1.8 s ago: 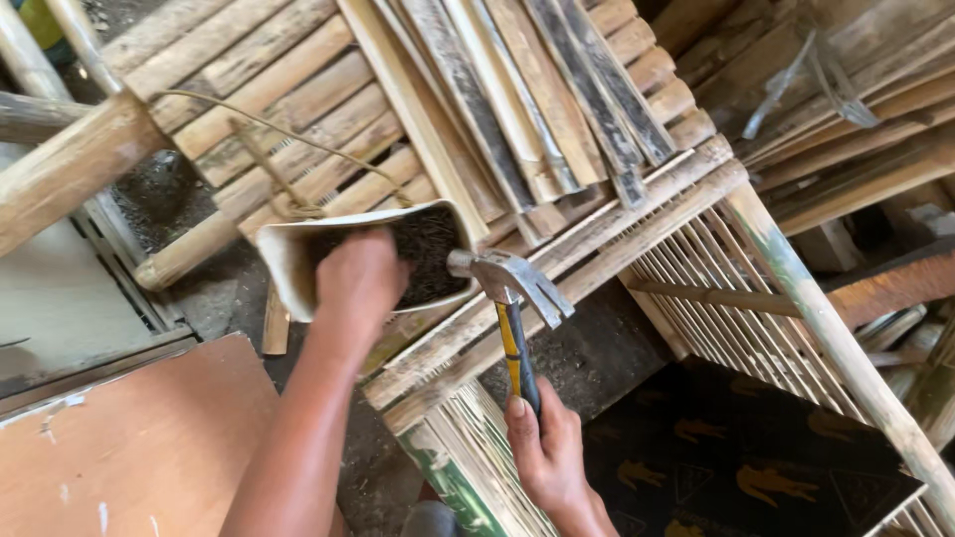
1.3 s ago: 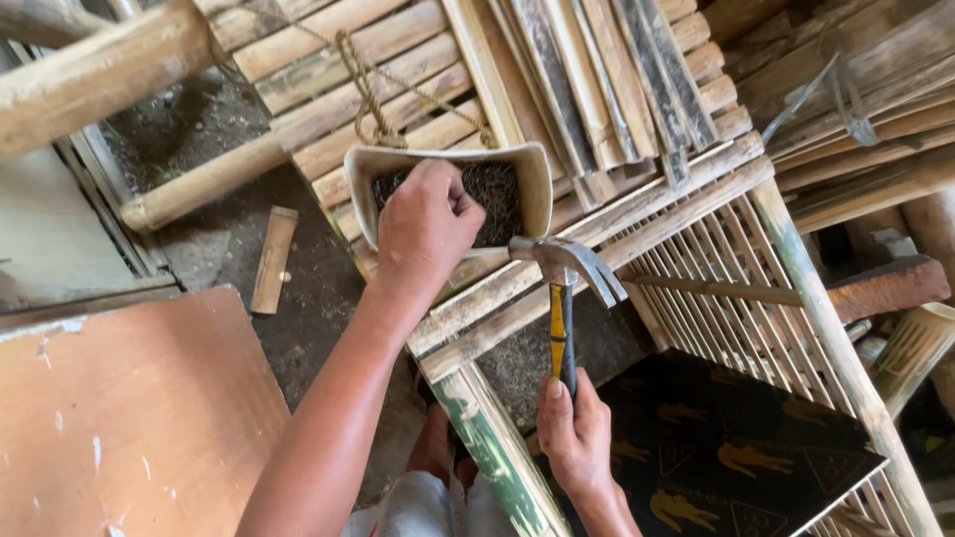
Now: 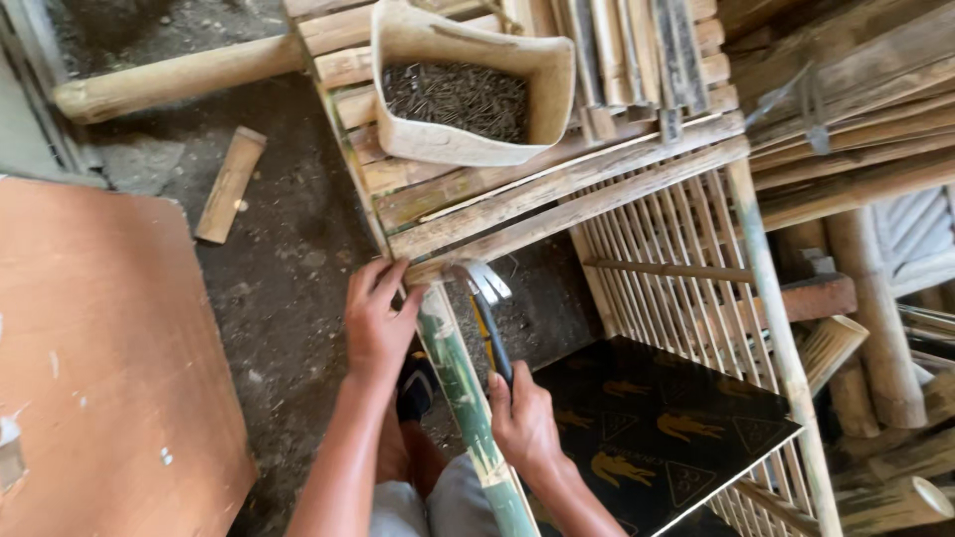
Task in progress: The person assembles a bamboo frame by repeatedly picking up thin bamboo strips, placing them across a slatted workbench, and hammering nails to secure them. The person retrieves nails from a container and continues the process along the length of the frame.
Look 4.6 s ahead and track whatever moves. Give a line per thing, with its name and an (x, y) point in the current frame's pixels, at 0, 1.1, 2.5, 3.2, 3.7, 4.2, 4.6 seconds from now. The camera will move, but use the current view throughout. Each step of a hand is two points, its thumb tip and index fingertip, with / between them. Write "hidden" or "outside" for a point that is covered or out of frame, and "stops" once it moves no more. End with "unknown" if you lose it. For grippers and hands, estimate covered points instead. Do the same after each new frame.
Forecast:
claw hammer with yellow and black handle: (489, 328) (477, 317) (683, 234) (741, 284) (695, 299) (567, 225) (587, 228)
speckled bamboo strip: (582, 48) (582, 48) (638, 0) (542, 277) (571, 247) (617, 228) (617, 228)
left hand: (423, 289)/(407, 267) (412, 295)/(391, 254) (620, 22)/outside (546, 270)/(547, 263) (560, 248)/(564, 246) (474, 132)/(446, 134) (491, 131)/(472, 132)
right hand: (496, 375)/(507, 387) (484, 372)/(492, 377) (627, 237)/(616, 234) (695, 278)/(711, 264) (653, 294)/(663, 282) (565, 271)/(552, 264) (577, 274)/(566, 259)

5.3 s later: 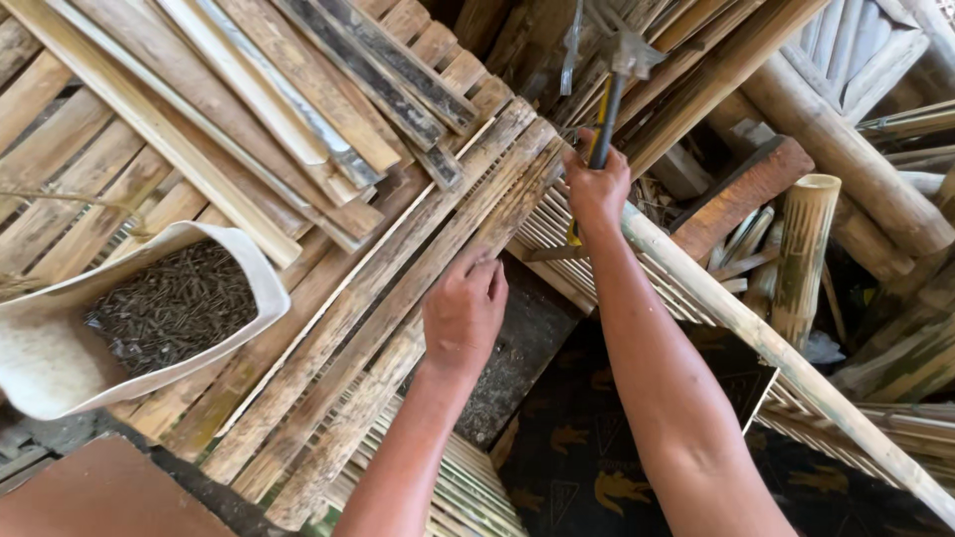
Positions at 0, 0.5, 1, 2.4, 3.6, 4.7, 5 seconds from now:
claw hammer with yellow and black handle: (607, 119) (595, 123) (593, 129) (625, 204) (360, 331) (375, 434) (371, 455)
left hand: (499, 274)/(495, 275) (506, 279)/(499, 279) (548, 147)/(547, 138) (537, 179)/(546, 141) (223, 272)/(215, 283) (266, 460)/(260, 449) (254, 473)/(248, 460)
right hand: (565, 149)/(583, 134) (557, 151)/(567, 146) (559, 154)/(570, 144) (595, 251)/(590, 259) (366, 391)/(363, 408) (400, 488)/(407, 503) (398, 512)/(403, 527)

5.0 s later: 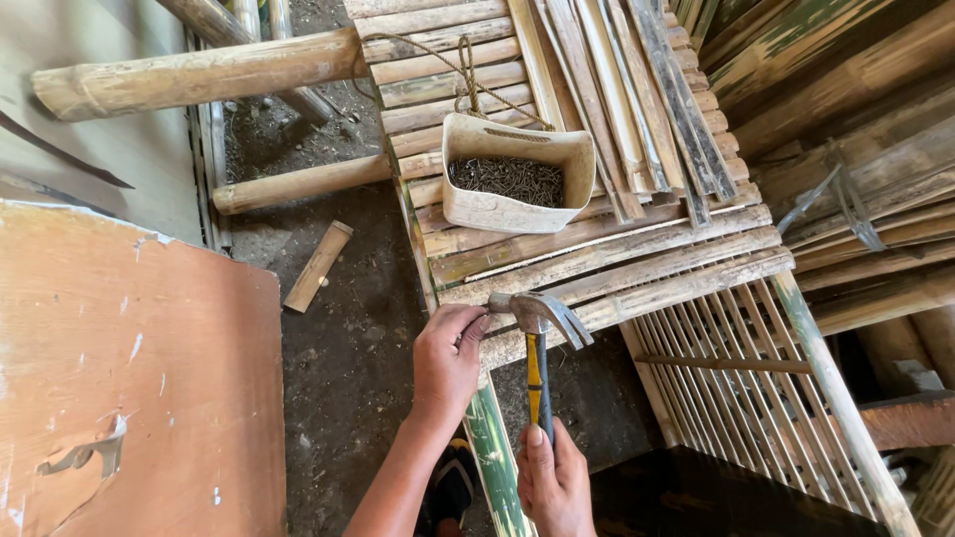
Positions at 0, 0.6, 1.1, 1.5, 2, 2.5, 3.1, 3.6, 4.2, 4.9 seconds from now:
claw hammer with yellow and black handle: (537, 376) (542, 394) (538, 405) (536, 402) (535, 402) (551, 416) (536, 423) (544, 392) (553, 393) (657, 236)
left hand: (489, 318)/(483, 311) (479, 345)/(479, 334) (457, 354)/(455, 344) (479, 349)/(477, 342) (480, 352)/(473, 338) (480, 365)/(463, 338) (478, 364)/(465, 340) (480, 367)/(460, 339) (474, 368)/(441, 333) (598, 279)/(603, 268)
right hand: (535, 429)/(523, 449) (538, 447)/(527, 444) (545, 453)/(542, 466) (543, 448)/(546, 466) (538, 448)/(542, 468) (552, 474)/(550, 494) (533, 461)/(538, 456) (536, 440)/(540, 457) (552, 432)/(551, 444) (637, 218)/(645, 230)

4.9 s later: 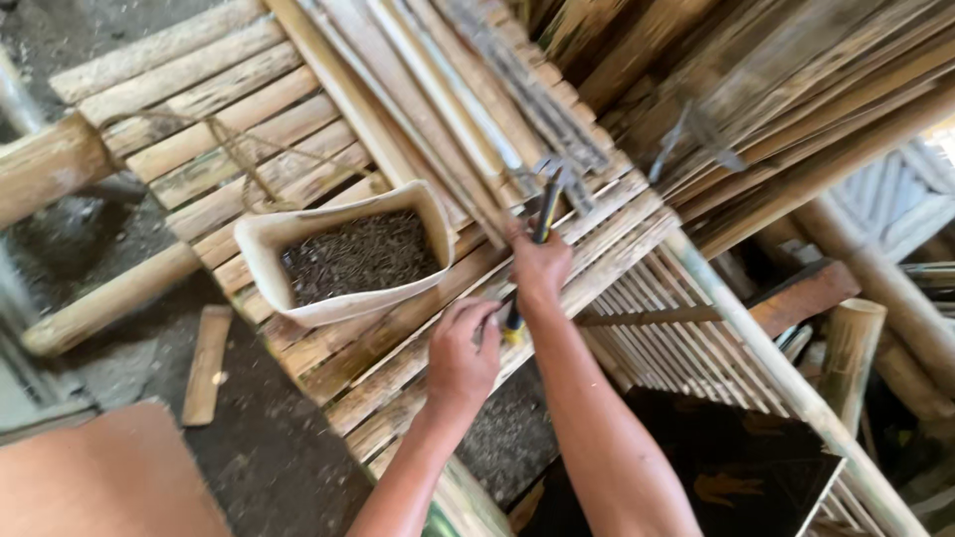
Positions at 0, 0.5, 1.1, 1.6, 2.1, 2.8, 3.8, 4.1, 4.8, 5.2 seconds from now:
claw hammer with yellow and black handle: (540, 231) (575, 379) (650, 367) (586, 361) (496, 334) (667, 294) (683, 250) (759, 278) (818, 336) (718, 316)
smooth tan bamboo strip: (410, 112) (452, 155) (562, 359) (572, 367) (555, 349) (553, 367) (544, 365) (559, 354) (542, 352) (542, 351)
left hand: (492, 318)/(493, 302) (527, 293)/(471, 278) (466, 466)/(461, 428) (455, 445)/(441, 412) (383, 251)/(400, 251) (564, 308)/(556, 307) (663, 240)/(666, 233) (668, 247)/(673, 243) (651, 259)/(670, 235) (649, 258)/(668, 232)
right hand: (513, 220)/(526, 227) (530, 374)/(532, 370) (632, 349)/(630, 342) (558, 354)/(560, 344) (459, 330)/(461, 327) (640, 291)/(652, 275) (658, 254)/(666, 249) (740, 300)/(753, 273) (772, 332)/(746, 333) (720, 329)/(704, 340)

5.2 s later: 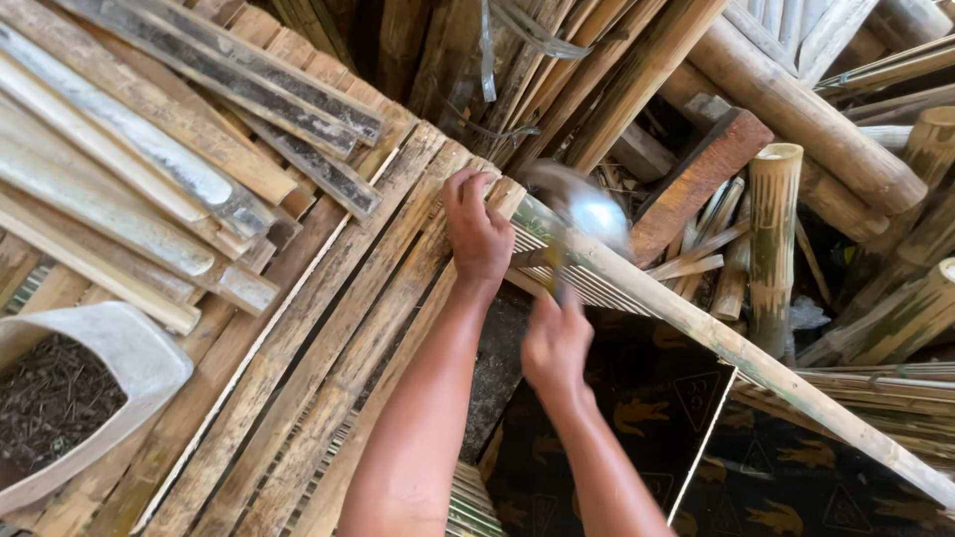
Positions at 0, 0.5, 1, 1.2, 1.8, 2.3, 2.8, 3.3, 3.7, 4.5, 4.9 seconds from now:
claw hammer with yellow and black handle: (560, 268) (545, 261) (247, 368) (218, 384) (323, 492) outside outside outside outside outside (362, 477)
white plastic nail container with rope handle: (67, 397) (67, 397) (67, 397) (67, 397) (67, 397) (67, 397) (67, 397) (67, 397) (67, 397) (67, 397) (28, 364)
left hand: (486, 208)/(493, 174) (453, 233)/(462, 204) (126, 350)/(118, 345) (132, 345)/(131, 355) (137, 485)/(160, 489) outside outside outside outside outside (93, 387)/(94, 355)
right hand: (560, 287)/(554, 297) (529, 306)/(524, 321) (272, 432)/(269, 418) (247, 454)/(246, 435) outside outside outside outside outside outside outside

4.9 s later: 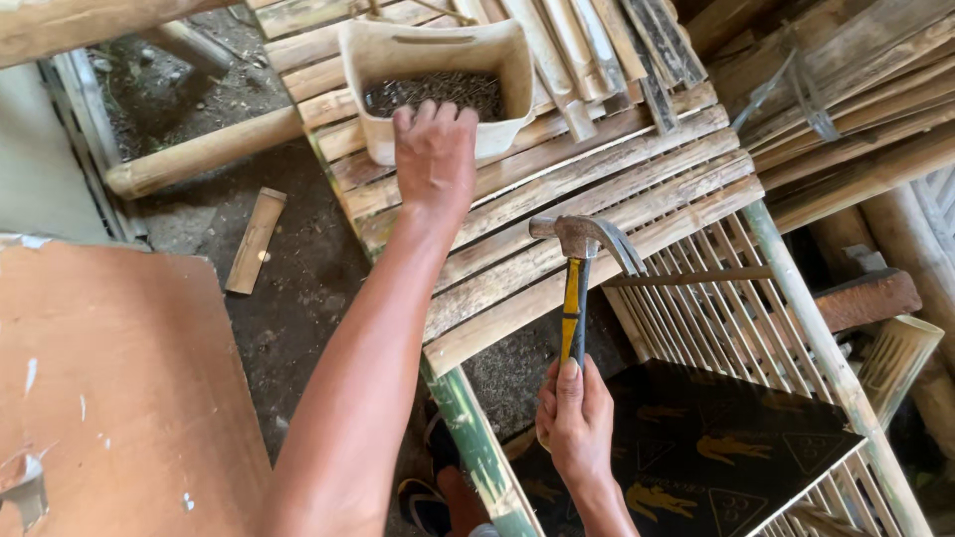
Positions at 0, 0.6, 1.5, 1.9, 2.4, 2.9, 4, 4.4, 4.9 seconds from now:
claw hammer with yellow and black handle: (575, 306) (584, 278) (690, 251) (641, 290) (645, 309) (675, 339) (792, 211) (792, 204) (796, 202)
white plastic nail container with rope handle: (439, 90) (438, 187) (445, 181) stops
tan bamboo strip with pale inner side: (545, 57) (545, 57) (505, 53) (499, 122) (478, 98) (547, 120) (580, 304) (613, 299) (614, 295)
left hand: (451, 131)/(468, 112) (503, 221)/(492, 219) (638, 258)/(643, 254) (552, 279)/(577, 199) (547, 214)/(532, 214) (594, 285)/(560, 263) (557, 381)/(539, 348) (475, 410)/(458, 374) (478, 402)/(448, 370)
right hand: (566, 366)/(549, 381) (577, 328)/(554, 343) (667, 263)/(633, 267) (593, 305)/(595, 310) (598, 328)/(594, 334) (629, 353)/(620, 346) (745, 223)/(757, 223) (747, 221)/(756, 218) (751, 220)/(767, 216)

